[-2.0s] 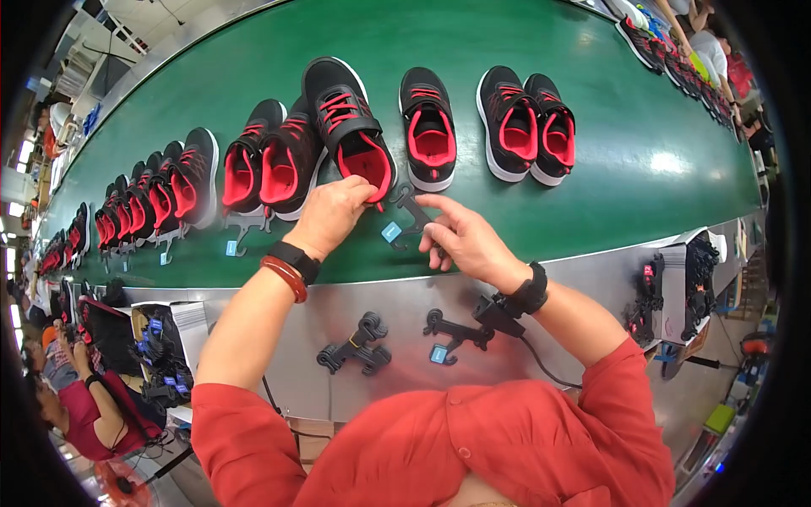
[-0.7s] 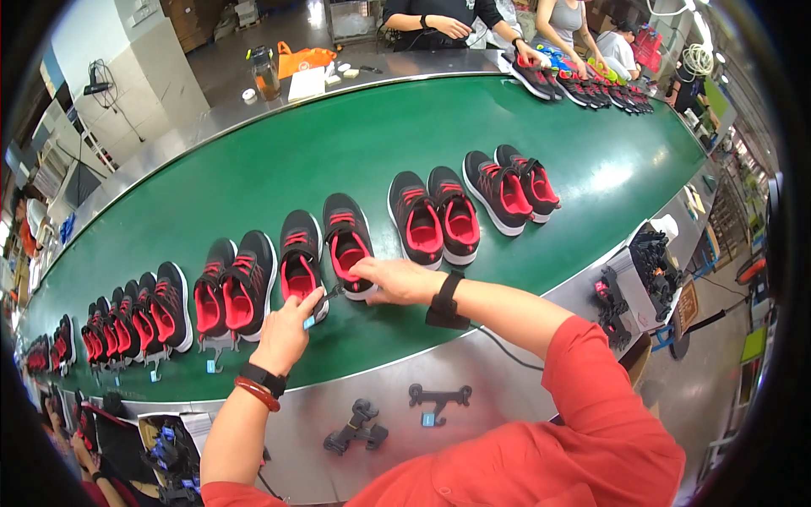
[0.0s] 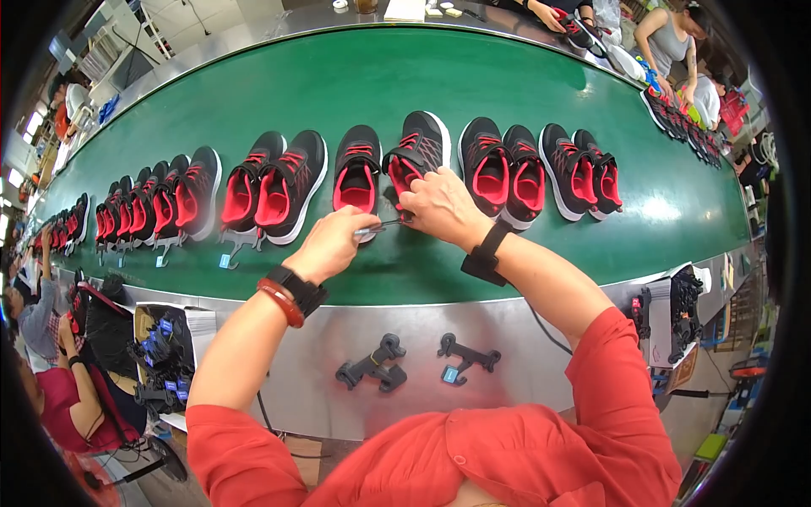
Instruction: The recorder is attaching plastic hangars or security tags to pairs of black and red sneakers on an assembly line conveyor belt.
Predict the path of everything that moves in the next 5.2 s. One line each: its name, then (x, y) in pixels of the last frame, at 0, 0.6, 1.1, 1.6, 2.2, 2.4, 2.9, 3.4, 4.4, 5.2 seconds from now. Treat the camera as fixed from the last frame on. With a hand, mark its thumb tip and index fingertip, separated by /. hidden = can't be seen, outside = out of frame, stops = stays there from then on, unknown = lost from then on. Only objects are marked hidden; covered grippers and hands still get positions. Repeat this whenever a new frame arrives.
black and red sneaker: (419, 155) (419, 164) (425, 176) stops
black and red sneaker: (483, 165) (483, 165) (489, 164) (466, 160) (463, 160) (482, 173) (457, 181) stops
black and red sneaker: (522, 175) (522, 175) (522, 175) (522, 175) (522, 175) (522, 175) (503, 178) (504, 167) (433, 178) (433, 178)
black and red sneaker: (566, 171) (566, 171) (566, 171) (566, 171) (566, 171) (566, 171) (566, 171) (566, 171) (555, 184) (533, 171)
black plastic hanger with blue label: (380, 227) (389, 230) (399, 233) stops
black plastic hanger with blue label: (468, 356) (475, 352) (490, 347) (492, 249) (469, 257) (478, 256) (468, 222) (463, 223) hidden (416, 240)
black plastic hanger with blue label: hidden hidden hidden (556, 340) (556, 340) (556, 340) (556, 340) (556, 340) (556, 359) (612, 254)
left hand: (351, 236)/(369, 225) (421, 213)/(440, 195) (460, 223)/(468, 214) (453, 224)/(466, 216) (454, 221)/(464, 211) (457, 235)/(490, 217) (445, 229)/(459, 219) (435, 232)/(449, 220) (521, 214)/(538, 196) (524, 235)/(529, 228)
right hand: (408, 219)/(411, 205) (474, 363)/(480, 339) (492, 345)/(502, 340) (494, 263)/(489, 242) (480, 264)/(467, 245) (487, 249)/(473, 242) (501, 231)/(504, 211) (489, 229)/(498, 215) (505, 350)/(509, 343) (559, 269)/(554, 250)

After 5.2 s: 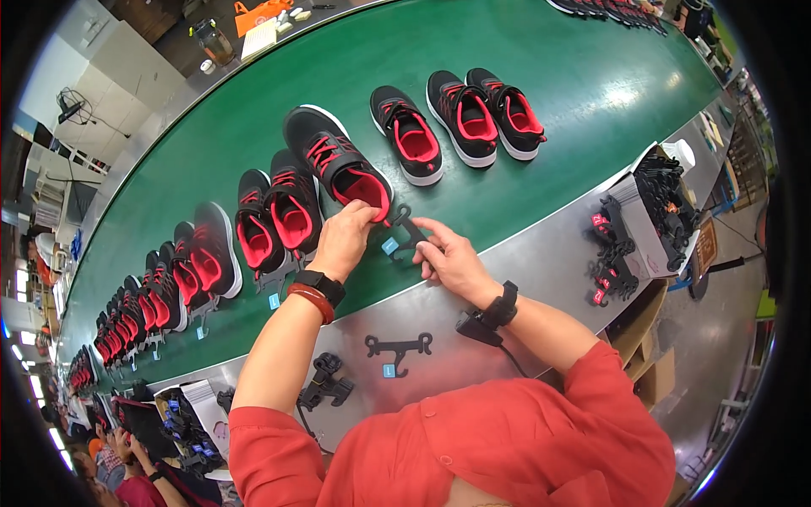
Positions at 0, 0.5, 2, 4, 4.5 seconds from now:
black and red sneaker: (336, 158) (334, 174) (297, 204) (275, 230) (275, 230)
black and red sneaker: (461, 118) (461, 118) (461, 118) (377, 169) (360, 194)
black and red sneaker: (506, 113) (506, 113) (506, 113) (447, 144) (436, 139)
black plastic hanger with blue label: (408, 232) (360, 260) (306, 283) stops
black plastic hanger with blue label: (398, 347) (398, 347) (398, 347) (417, 209) (416, 205)
left hand: (372, 224)/(376, 212) (381, 234)/(385, 213) (324, 236)/(333, 218) (387, 223)/(402, 203) (396, 215)/(403, 206)
right hand: (422, 245)/(412, 223) (406, 225)/(396, 224) (416, 307)/(411, 292) (468, 186)/(461, 160) (442, 203)/(445, 192)

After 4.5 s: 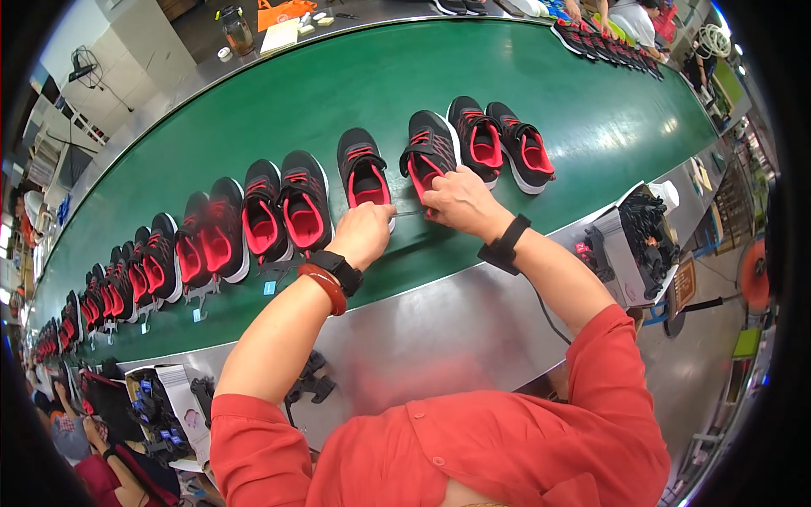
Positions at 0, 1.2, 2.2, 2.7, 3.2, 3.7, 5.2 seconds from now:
black and red sneaker: (431, 152) (374, 186) stops
black plastic hanger with blue label: (403, 214) (364, 240) stops
bundle of black plastic hangers: (310, 379) (324, 374) (392, 343) (397, 347) (414, 363) (441, 340) (473, 325)
left hand: (382, 222)/(390, 214) (330, 396)/(315, 360) (404, 354)/(412, 332) (394, 349)/(407, 344) (419, 385)/(416, 356) (444, 361)/(440, 341) (404, 235)/(414, 207)
right hand: (429, 216)/(433, 205) (436, 285)/(431, 275) (441, 315)/(436, 282) (414, 354)/(407, 343) (444, 329)/(441, 318) (586, 347)/(585, 342) (452, 336)/(457, 327)

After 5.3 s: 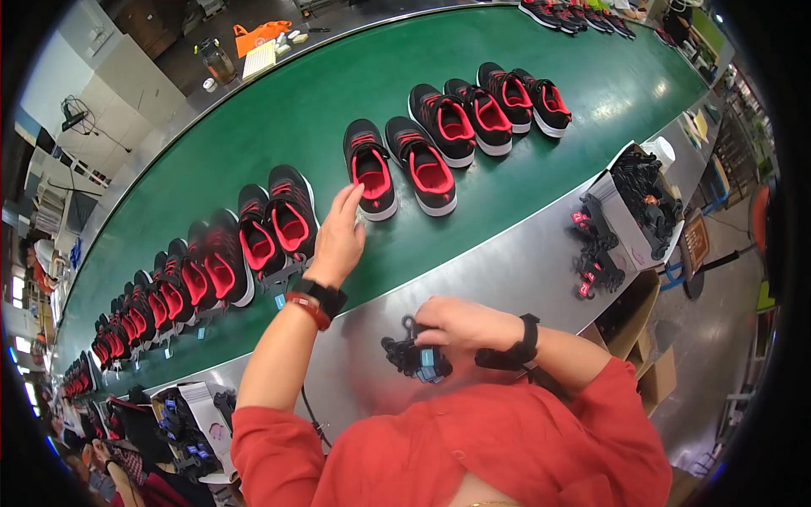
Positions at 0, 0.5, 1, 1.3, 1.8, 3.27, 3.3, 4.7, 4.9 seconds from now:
black and red sneaker: (369, 167) (343, 169) (351, 173) (350, 186) (244, 241) stops
black and red sneaker: (421, 165) (421, 165) (421, 165) (409, 165) (399, 166) hidden hidden (280, 223) (280, 223)
black and red sneaker: (442, 124) (442, 124) (442, 124) (442, 124) (442, 124) (382, 151) (381, 150) (340, 175) (336, 176)
black and red sneaker: (480, 117) (480, 117) (480, 117) (480, 117) (480, 117) (480, 117) (480, 117) (480, 117) (394, 147)
black plastic hanger with blue label: (416, 330) (397, 235) (386, 245) (382, 230) (380, 230) hidden hidden (255, 295) (255, 295)
left hand: (358, 222)/(361, 190) (362, 229)/(366, 220) (360, 232)/(369, 209) (356, 250)/(374, 222) (362, 247)/(373, 233) (369, 186)/(375, 173) (373, 186)/(378, 175) (352, 230)/(365, 205) (355, 221)/(364, 208)
right hand: (418, 343)/(422, 332) (402, 238)/(404, 251) (388, 252)/(390, 267) (421, 197)/(416, 185) (416, 222)/(419, 208) (401, 356)/(401, 345) (403, 351)/(405, 344) (420, 170)/(414, 149) (419, 188)/(411, 167)

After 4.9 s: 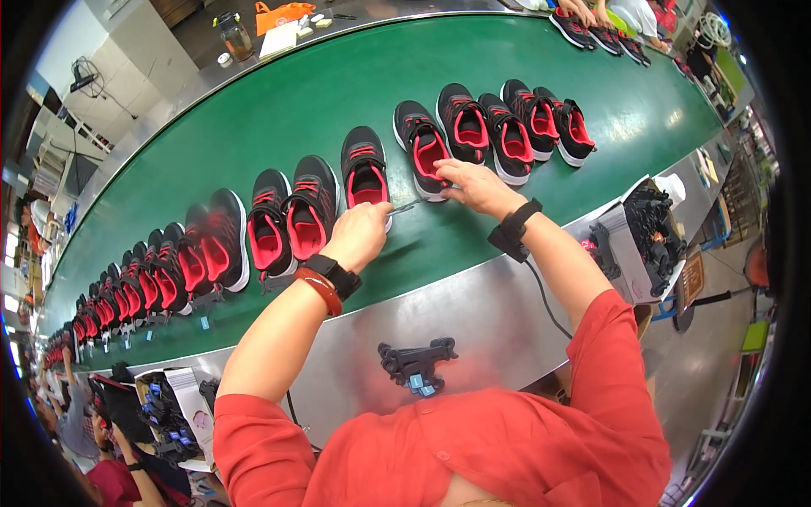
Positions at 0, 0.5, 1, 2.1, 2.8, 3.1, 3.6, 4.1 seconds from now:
black and red sneaker: (365, 170) (365, 170) (343, 177) (310, 201) stops
black and red sneaker: (422, 150) (409, 152) (381, 164) (419, 166) (368, 184) stops
black and red sneaker: (463, 123) (463, 123) (463, 123) (463, 123) (429, 157) (422, 158) (421, 165) (395, 174)
black and red sneaker: (506, 138) (506, 138) (506, 138) (506, 138) (506, 138) (506, 138) (506, 138) (455, 153)
black plastic hanger with blue label: (402, 209) (390, 212) (378, 226) hidden (341, 247) stops
black plastic hanger with blue label: hidden hidden hidden (474, 338) (522, 219) (509, 223) (458, 239) (436, 217)
left hand: (378, 219)/(388, 207) (378, 220)/(381, 214) (362, 233)/(374, 218) (389, 209)/(408, 192) (437, 216)/(441, 211) (432, 219)/(437, 209) (442, 227)/(456, 207) (402, 230)/(415, 213)
right hand: (443, 194)/(438, 173) (424, 205)/(427, 193) (409, 214)/(395, 196) (455, 347)/(449, 332) (493, 243)/(485, 228) (481, 247)/(471, 232) (472, 228)/(459, 226) (459, 198)/(463, 185)

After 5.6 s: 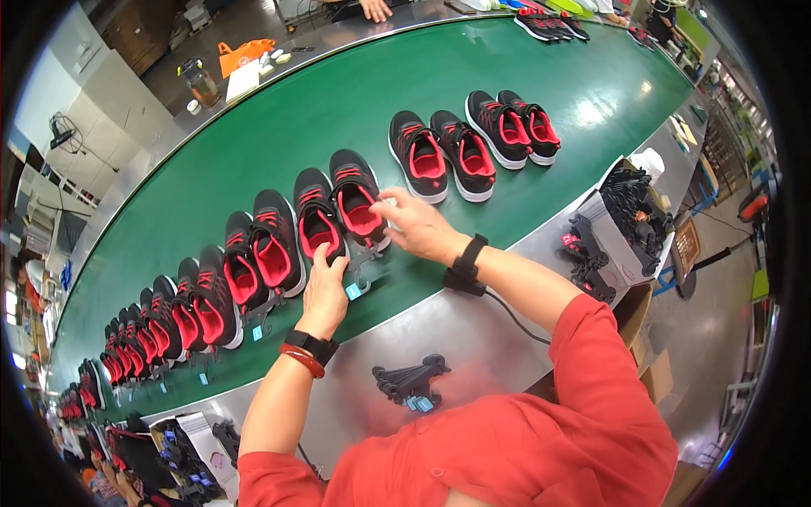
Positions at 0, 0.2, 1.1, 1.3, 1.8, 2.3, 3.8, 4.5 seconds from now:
black and red sneaker: (418, 156) (418, 156) (412, 193) (406, 195) (388, 200) (373, 202) (282, 256) (276, 259)
black and red sneaker: (464, 155) (460, 142) (456, 173) (439, 188) (439, 188) (439, 188) (439, 188) (339, 235)
black plastic hanger with blue label: hidden hidden hidden hidden (417, 366) (433, 268) (315, 331) (313, 304)
left hand: (337, 279)/(346, 261) (334, 279)/(341, 264) (331, 266)/(345, 239) (392, 243)/(404, 212) (405, 262)/(408, 250) (399, 263)/(401, 253) (292, 308)/(295, 295) (293, 317)/(307, 297)
right hand: (391, 237)/(374, 214) (447, 184)/(445, 149) (437, 250)/(435, 227) (421, 356)/(412, 335) (425, 375)/(429, 365) (451, 274)/(443, 258) (328, 340)/(319, 321) (349, 291)/(348, 278)

